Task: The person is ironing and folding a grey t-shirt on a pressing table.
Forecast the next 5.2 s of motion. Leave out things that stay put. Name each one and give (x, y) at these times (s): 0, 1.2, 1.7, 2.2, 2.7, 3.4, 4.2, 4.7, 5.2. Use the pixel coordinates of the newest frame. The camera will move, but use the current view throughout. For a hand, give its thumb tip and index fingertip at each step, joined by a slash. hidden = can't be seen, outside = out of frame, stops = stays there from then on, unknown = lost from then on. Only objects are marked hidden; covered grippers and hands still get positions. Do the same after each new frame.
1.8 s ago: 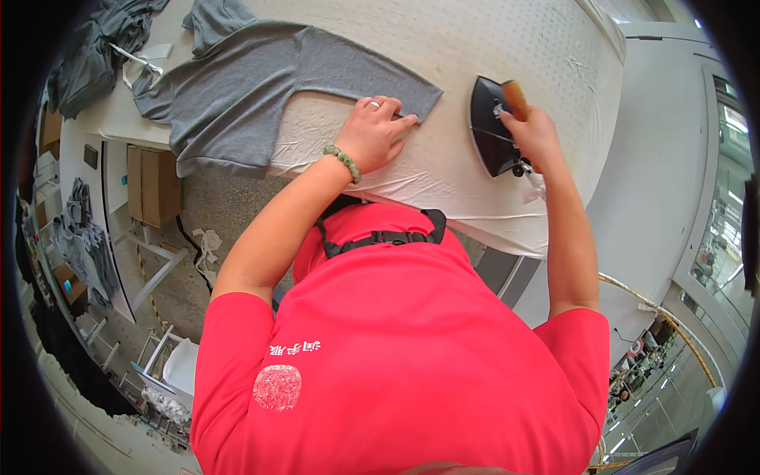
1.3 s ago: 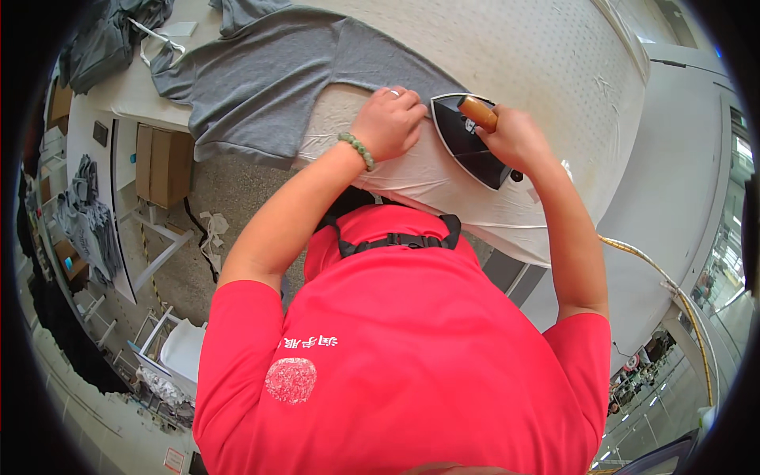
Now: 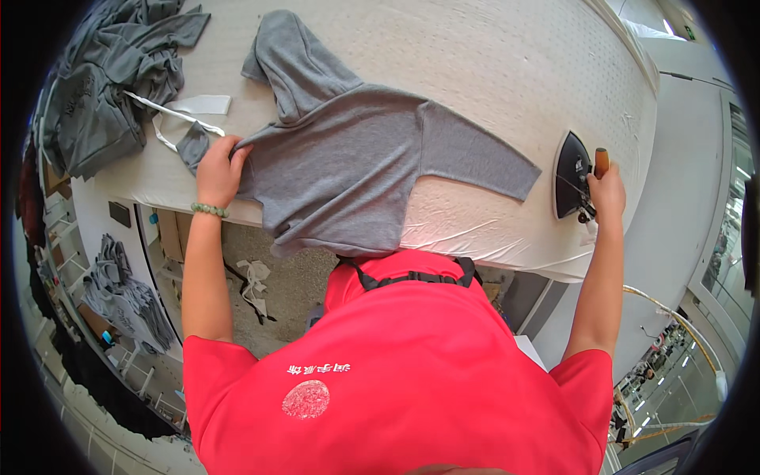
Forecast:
grey hooded MERCI shirt: (338, 160) (461, 223) (453, 214) (454, 208) (451, 214) (433, 215) (580, 35) (527, 144) (518, 125)
left hand: (249, 145)/(242, 142) (392, 252)/(395, 264) (394, 259)/(392, 266) (411, 277)/(398, 267) (382, 276)/(375, 267) (370, 287)/(365, 289) unknown
right hand: (587, 159)/(597, 157) (542, 224)/(539, 225) (546, 213)/(551, 214) (559, 191)/(562, 189) (558, 207)/(556, 204) (488, 165)/(488, 161) (717, 239)/(718, 219) (626, 263)/(625, 255) (489, 227)/(502, 229)

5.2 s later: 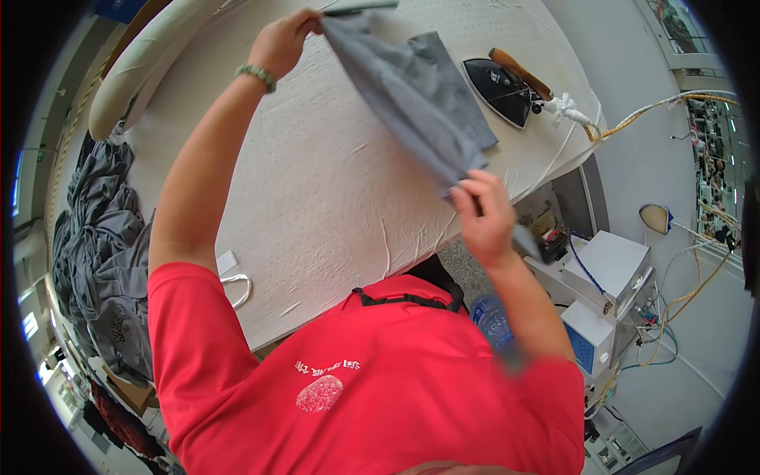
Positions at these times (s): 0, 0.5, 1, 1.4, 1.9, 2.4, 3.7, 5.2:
grey hooded MERCI shirt: (416, 101) (360, 141) (365, 134) (358, 144) (358, 144) (361, 147) (367, 140) (396, 148)
left hand: (312, 23)/(318, 19) (252, 118)/(259, 106) (373, 190)/(372, 171) (304, 291)/(309, 287) (355, 287)/(342, 284) (329, 96)/(324, 84) (379, 59)/(377, 54) (401, 70)/(399, 60)
right hand: (456, 191)/(465, 184) (349, 255)/(350, 249) (369, 264)/(364, 257) (511, 75)/(526, 52) (507, 80)/(513, 55) (462, 152)/(459, 144) (426, 135)/(437, 129) (410, 83)/(420, 82)

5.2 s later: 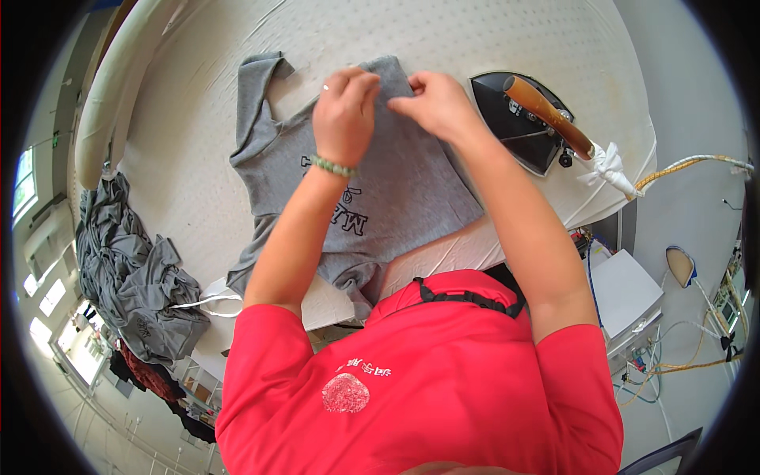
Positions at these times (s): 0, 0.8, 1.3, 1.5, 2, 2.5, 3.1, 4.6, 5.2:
grey hooded MERCI shirt: (374, 190) (366, 190) (364, 197) (365, 194) (359, 190) (357, 184) (325, 222) (346, 180) (353, 176)
left hand: (378, 91)/(374, 77) (420, 112)/(395, 72) (413, 128)/(390, 86) (413, 125)/(386, 80) (424, 116)/(389, 69) (363, 68)/(360, 58) (208, 187)/(210, 173) (421, 142)/(391, 96) (434, 118)/(399, 81)
right hand: (395, 102)/(414, 93) (462, 202)/(468, 196) (427, 134)/(433, 124) (391, 69)/(392, 76) (444, 156)/(448, 155) (465, 221)/(474, 206) (453, 260)/(455, 257) (400, 89)/(413, 79) (459, 201)/(463, 189)

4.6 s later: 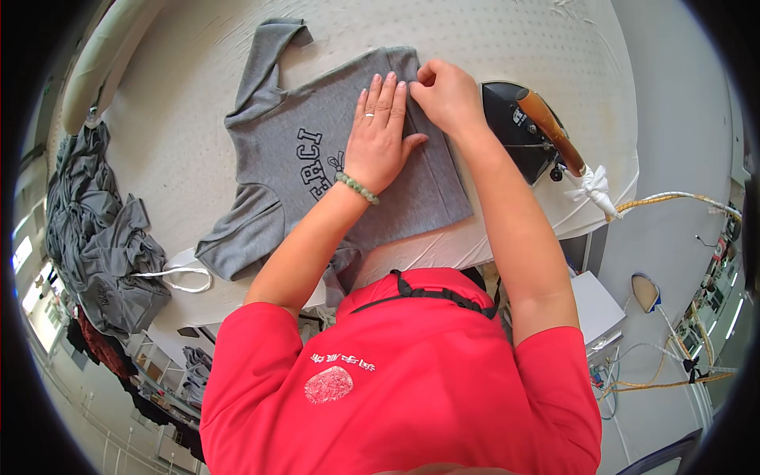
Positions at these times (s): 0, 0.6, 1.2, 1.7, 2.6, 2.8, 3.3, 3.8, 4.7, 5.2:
left hand: (421, 134)/(403, 84) (438, 114)/(412, 72) (480, 186)/(465, 154) (316, 252)/(296, 259) (407, 105)/(396, 74) (417, 95)/(401, 60) (424, 90)/(392, 51) (424, 84)/(390, 47) (467, 202)/(460, 168) (407, 117)/(413, 97)
right hand: (410, 80)/(424, 73) (448, 198)/(452, 187) (361, 97)/(380, 41) (385, 138)/(401, 79) (403, 119)/(407, 84) (413, 69)/(421, 51) (405, 51)/(401, 71) (416, 55)/(402, 68) (384, 94)/(383, 56) (457, 190)/(459, 172)

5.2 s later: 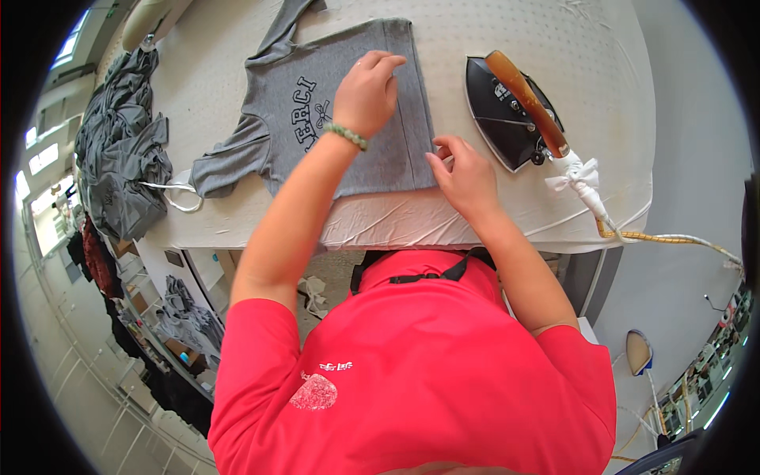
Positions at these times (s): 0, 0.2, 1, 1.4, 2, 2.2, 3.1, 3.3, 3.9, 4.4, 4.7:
grey hooded MERCI shirt: (327, 119) (334, 127) (330, 118) (330, 120) (331, 120) (332, 118) (328, 116) (328, 116) (346, 115) (341, 110) (334, 115)
left hand: (395, 79)/(403, 62) (394, 73)/(418, 60) (379, 76)/(389, 75) (389, 78)/(394, 70) (388, 70)/(389, 46) (394, 71)/(408, 45) (438, 178)/(439, 139) (443, 193)/(448, 157) (312, 219)/(299, 218) (230, 167)/(236, 167) (262, 174)/(261, 174)
right hand: (433, 158)/(439, 141) (419, 157)/(435, 140) (399, 137)/(405, 126) (398, 133)/(414, 125) (407, 151)/(420, 150) (413, 167)/(428, 164) (370, 75)/(387, 37) (377, 80)/(391, 40) (390, 149)/(403, 100) (398, 145)/(407, 95) (383, 137)/(376, 98)

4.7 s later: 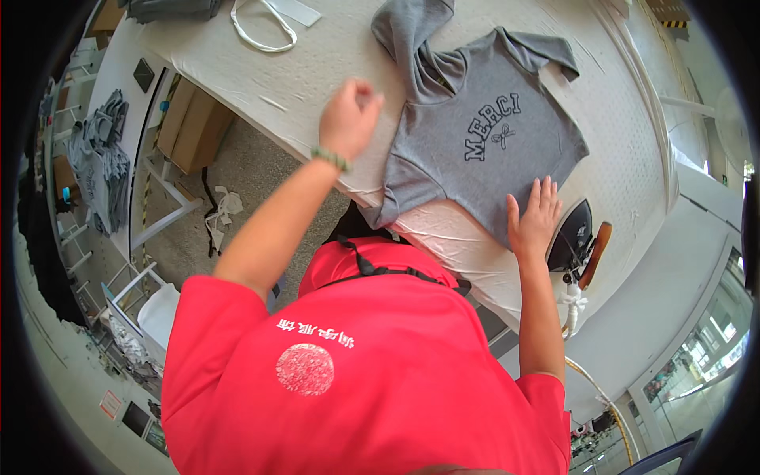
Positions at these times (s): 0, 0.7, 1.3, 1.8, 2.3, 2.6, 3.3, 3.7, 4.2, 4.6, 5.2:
grey hooded MERCI shirt: (493, 133) (482, 147) (491, 139) (494, 142) (494, 138) (492, 137) (493, 136) (495, 130) (497, 131) (496, 130) (483, 141)
left hand: (384, 100)/(373, 94) (397, 149)/(384, 153) (390, 151)/(378, 152) (397, 155)/(394, 150) (393, 155)/(389, 151) (396, 156)/(390, 151) (370, 237)/(365, 232) (401, 140)/(395, 145) (399, 138)/(397, 145) (391, 148)/(378, 152) (466, 37)/(462, 33)
right hand: (511, 186)/(536, 164) (409, 96)/(411, 94) (436, 176)/(440, 175) (449, 186)/(452, 184) (444, 187)/(449, 182) (441, 190)/(445, 185) unknown

